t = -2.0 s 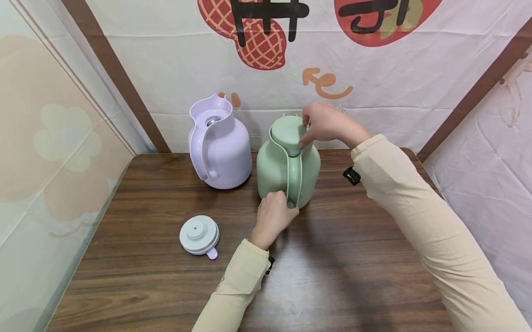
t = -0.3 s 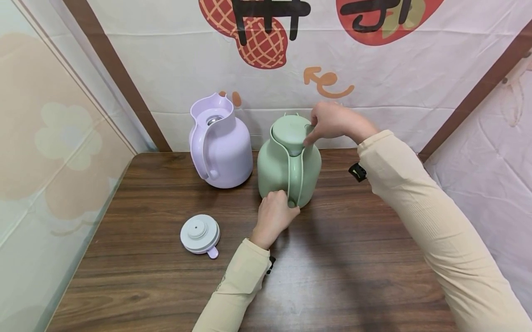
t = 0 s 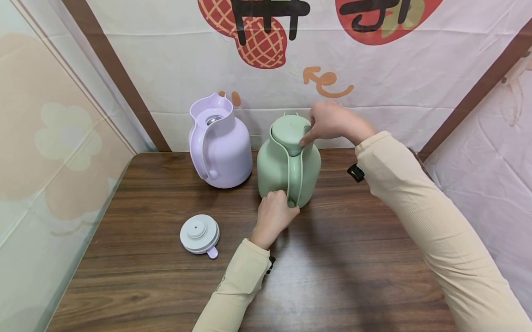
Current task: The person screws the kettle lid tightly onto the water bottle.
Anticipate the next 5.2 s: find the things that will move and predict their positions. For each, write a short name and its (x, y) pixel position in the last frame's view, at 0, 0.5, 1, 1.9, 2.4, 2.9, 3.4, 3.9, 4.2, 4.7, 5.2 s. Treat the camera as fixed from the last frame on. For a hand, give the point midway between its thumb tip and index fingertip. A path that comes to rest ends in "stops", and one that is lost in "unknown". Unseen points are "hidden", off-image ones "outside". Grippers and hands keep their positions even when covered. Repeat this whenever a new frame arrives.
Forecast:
right hand: (300, 137) (298, 137) (293, 138) (292, 140) (299, 138) (298, 138) (295, 138) (291, 140) stops

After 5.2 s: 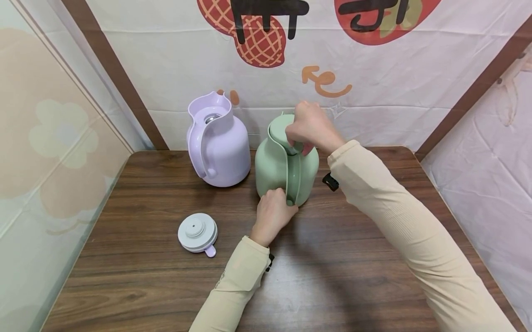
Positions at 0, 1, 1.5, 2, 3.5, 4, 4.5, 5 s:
left hand: (278, 207) (278, 207) (278, 207) (278, 207) (279, 207) (278, 207) (267, 209) (259, 204)
right hand: (288, 137) (286, 136) (284, 137) (285, 139) (288, 166) (281, 189) (277, 200) (276, 198)

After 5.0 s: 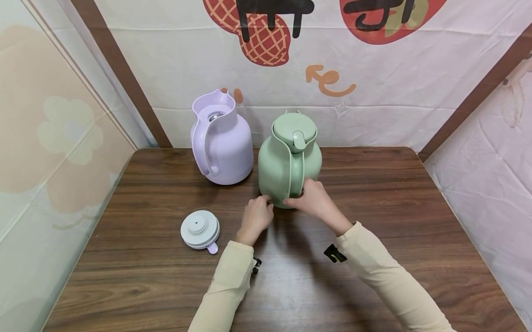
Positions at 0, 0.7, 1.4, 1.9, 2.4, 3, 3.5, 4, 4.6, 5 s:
green thermos kettle: (290, 164) (290, 164) (294, 163) (296, 163) (296, 163) (302, 161) (320, 156) (342, 153) (370, 146) (372, 144)
green kettle lid: (294, 128) (294, 128) (299, 126) (301, 125) (302, 125) (310, 122) (332, 119) (359, 115) (393, 109) (395, 107)
left hand: (262, 202) (255, 193) (259, 192) (262, 194) (260, 209) (253, 219) stops
right hand: (279, 197) (279, 197) (291, 195) (300, 195) (302, 193) (309, 191) (321, 185) (345, 181) (375, 172) (376, 168)

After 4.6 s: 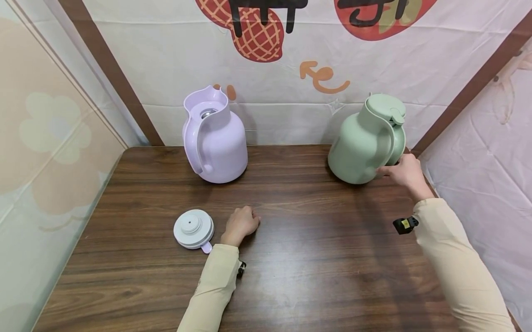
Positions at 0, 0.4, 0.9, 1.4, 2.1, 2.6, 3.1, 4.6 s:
left hand: (245, 220) (245, 220) (246, 220) (245, 220) (244, 216) (239, 209) (212, 190) (192, 170)
right hand: (369, 169) (371, 165) (372, 163) (372, 163) (365, 178) (333, 201) (317, 219) (311, 226)

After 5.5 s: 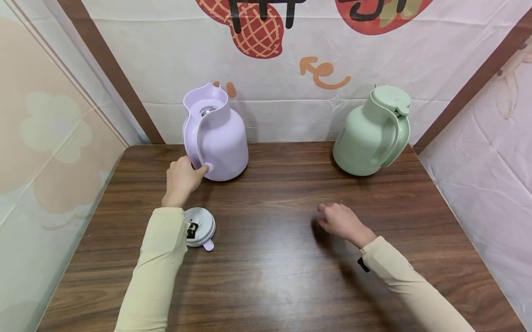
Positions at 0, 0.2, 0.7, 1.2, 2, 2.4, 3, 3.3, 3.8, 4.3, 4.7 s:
purple thermos kettle: (216, 137) (216, 137) (218, 139) (231, 142) (257, 148) (271, 151) (282, 152) (288, 154) (292, 154) stops
left hand: (192, 169) (193, 169) (199, 172) (215, 177) (242, 184) (256, 186) (270, 190) (277, 192) (286, 194) stops
right hand: (310, 219) (308, 218) (307, 217) (305, 216) (299, 209) (296, 205) (297, 200) (298, 196) (300, 185) (302, 184) (296, 187)

